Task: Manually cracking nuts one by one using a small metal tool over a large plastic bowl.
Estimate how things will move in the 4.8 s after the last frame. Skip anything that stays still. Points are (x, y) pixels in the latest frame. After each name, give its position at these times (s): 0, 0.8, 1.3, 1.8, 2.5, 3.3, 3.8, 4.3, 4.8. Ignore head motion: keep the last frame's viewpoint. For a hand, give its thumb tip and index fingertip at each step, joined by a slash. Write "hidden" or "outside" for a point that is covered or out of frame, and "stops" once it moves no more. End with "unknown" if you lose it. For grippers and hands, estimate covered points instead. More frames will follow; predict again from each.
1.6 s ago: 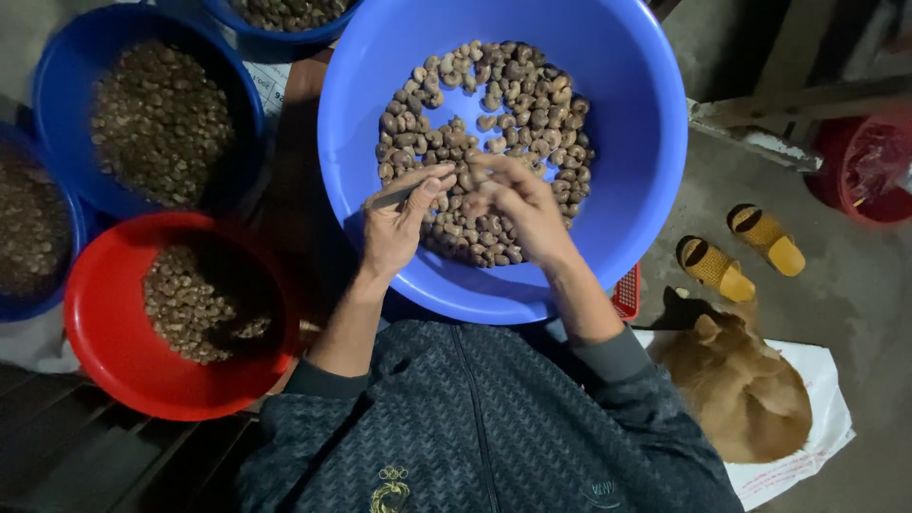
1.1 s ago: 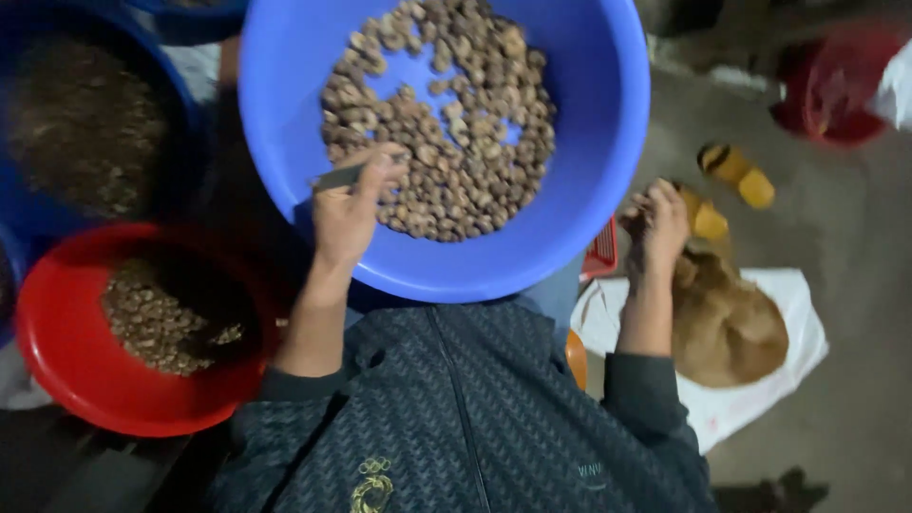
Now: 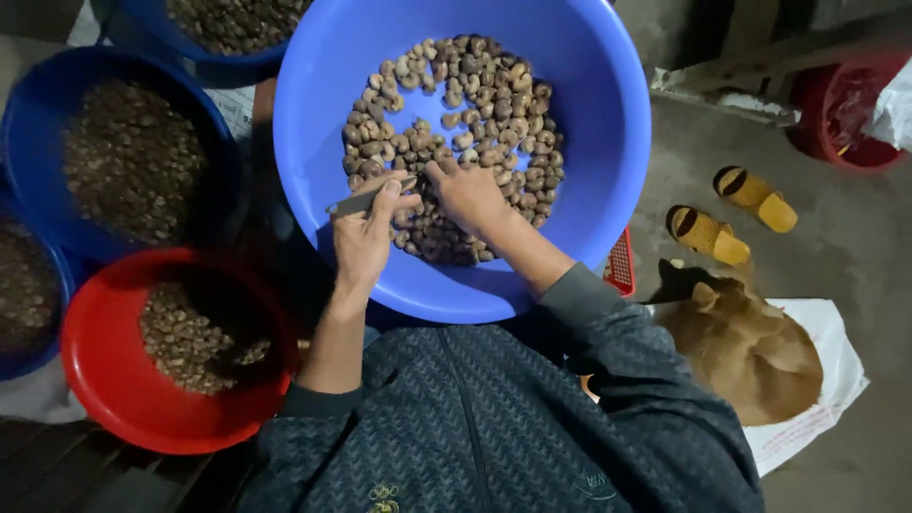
small metal knife: (362, 202) (369, 208) (377, 212) (372, 210) (370, 208) (363, 209) (362, 209) (376, 214) (374, 216)
left hand: (390, 187)/(406, 176) (402, 192)/(419, 178) (410, 196)/(423, 183) (407, 195)/(421, 181) (404, 196)/(415, 182) (394, 193)/(412, 180) (391, 193)/(412, 178) (408, 197)/(419, 179) (403, 195)/(417, 180)
right hand: (444, 183)/(440, 174) (432, 194)/(428, 162) (428, 199)/(430, 168) (433, 195)/(435, 162) (422, 206)/(433, 176) (435, 187)/(428, 161) (432, 186)/(419, 156) (422, 202)/(418, 158) (431, 197)/(416, 165)

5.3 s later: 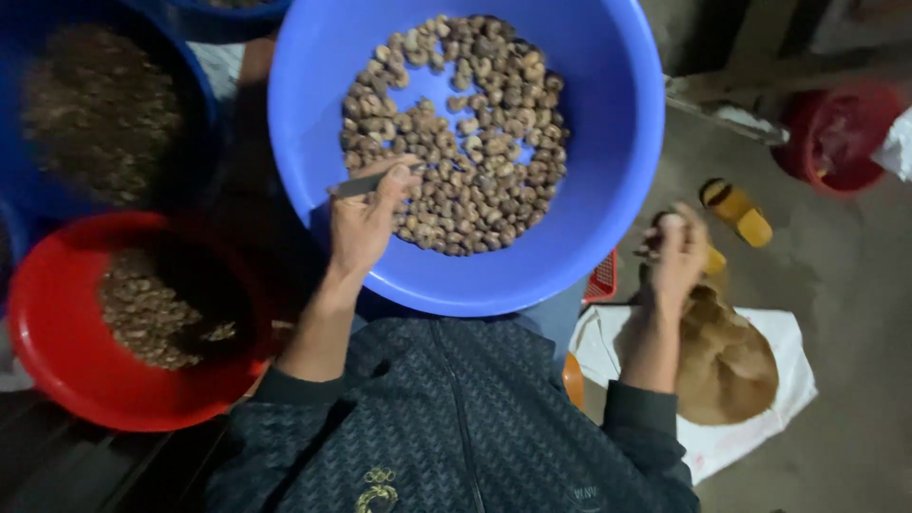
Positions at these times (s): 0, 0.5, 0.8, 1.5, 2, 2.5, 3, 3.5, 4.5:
cashew nut: hidden hidden hidden (422, 150) (419, 172) (420, 166) (427, 169) (424, 167) (421, 163)
left hand: (404, 171)/(415, 164) (400, 170)/(416, 160) (384, 167)/(399, 155) (381, 166)/(398, 148) (393, 179)/(410, 159) (387, 177)/(406, 161) (403, 183)/(416, 171) (390, 184)/(406, 171) (396, 179)/(407, 167)
right hand: (674, 218)/(678, 207) (680, 211)/(700, 196) (482, 147)/(486, 111) (426, 151)/(425, 141) (434, 168)/(423, 151) (434, 167)/(421, 154) (430, 176)/(417, 145) (432, 178)/(423, 146) (424, 180)/(410, 140)

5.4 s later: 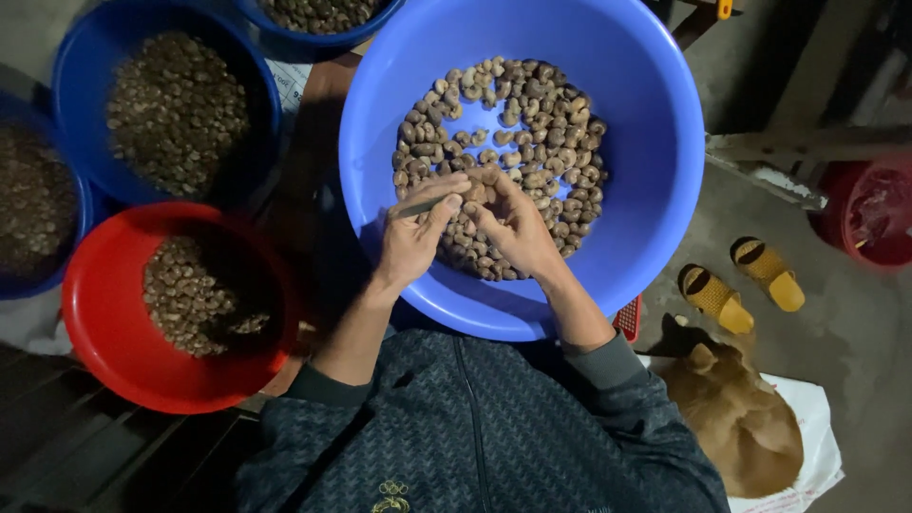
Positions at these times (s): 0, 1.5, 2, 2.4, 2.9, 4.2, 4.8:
cashew nut: hidden hidden hidden (493, 184) (477, 186) stops
right hand: (473, 205)/(466, 172) (668, 262)/(690, 256) (530, 177)/(546, 168) (495, 193)/(504, 183) (476, 194)/(478, 180) stops

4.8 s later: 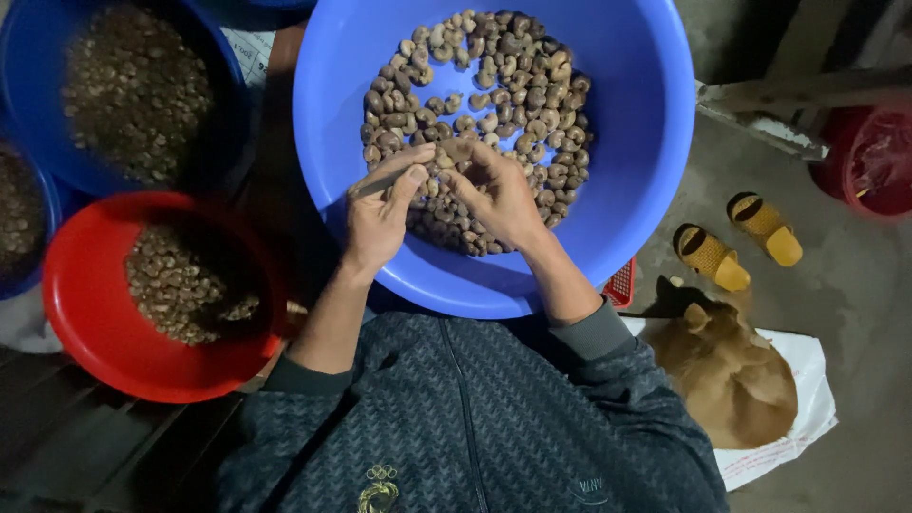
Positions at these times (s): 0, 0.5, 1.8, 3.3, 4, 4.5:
cashew nut: (443, 162) (442, 164) (506, 153) hidden hidden hidden
right hand: (443, 175)/(443, 151) (444, 176)/(437, 146) (519, 152)/(501, 131) (507, 169)/(519, 160) (447, 174)/(444, 155) (454, 175)/(447, 156)

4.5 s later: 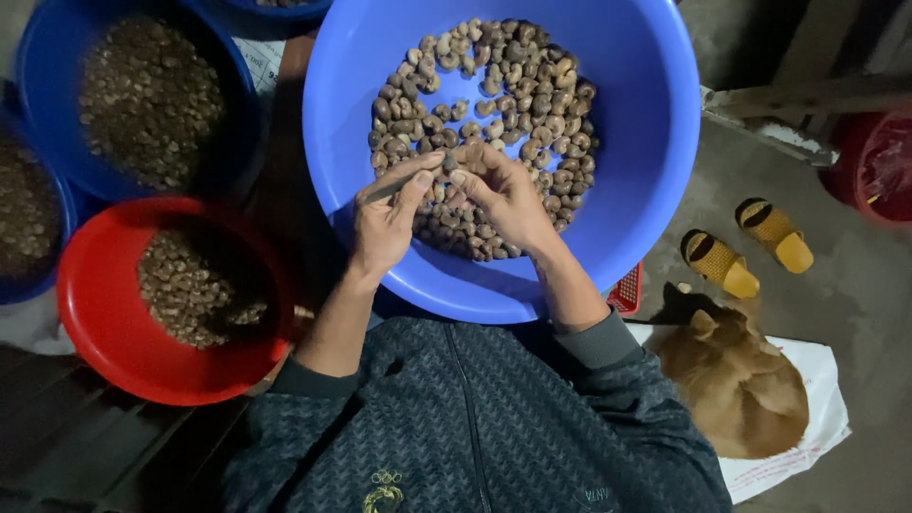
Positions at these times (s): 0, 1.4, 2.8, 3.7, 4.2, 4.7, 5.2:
cashew nut: (452, 162) (451, 164) (621, 169) hidden hidden hidden hidden
right hand: (457, 175)/(450, 156) (457, 174)/(446, 149) (614, 175)/(629, 152) (546, 144)/(556, 122) (472, 169)/(470, 147) (461, 170)/(457, 152) (466, 172)/(447, 152)

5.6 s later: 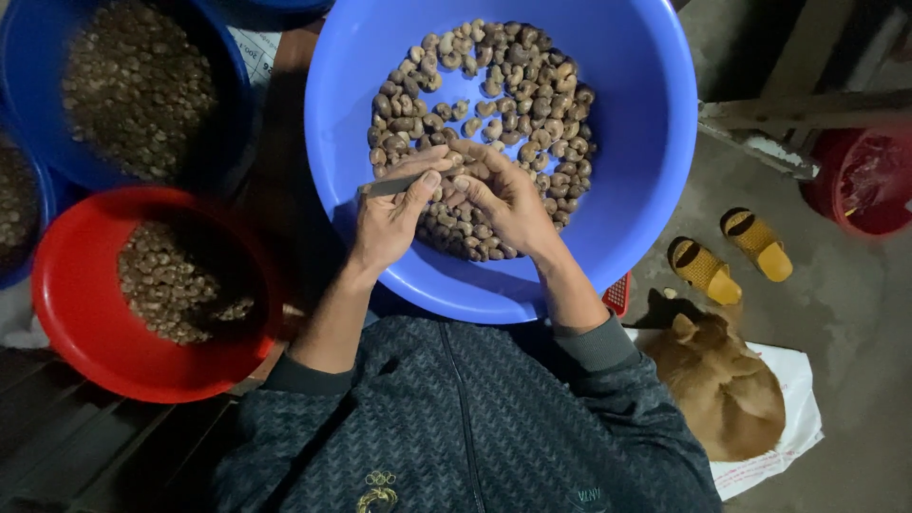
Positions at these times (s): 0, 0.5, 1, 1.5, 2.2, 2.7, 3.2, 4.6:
right hand: (462, 177)/(454, 140) (471, 171)/(457, 143) (469, 176)/(456, 144) (470, 178)/(457, 147) (456, 188)/(455, 153) (452, 189)/(456, 152) (453, 181)/(457, 149) (462, 181)/(460, 159)

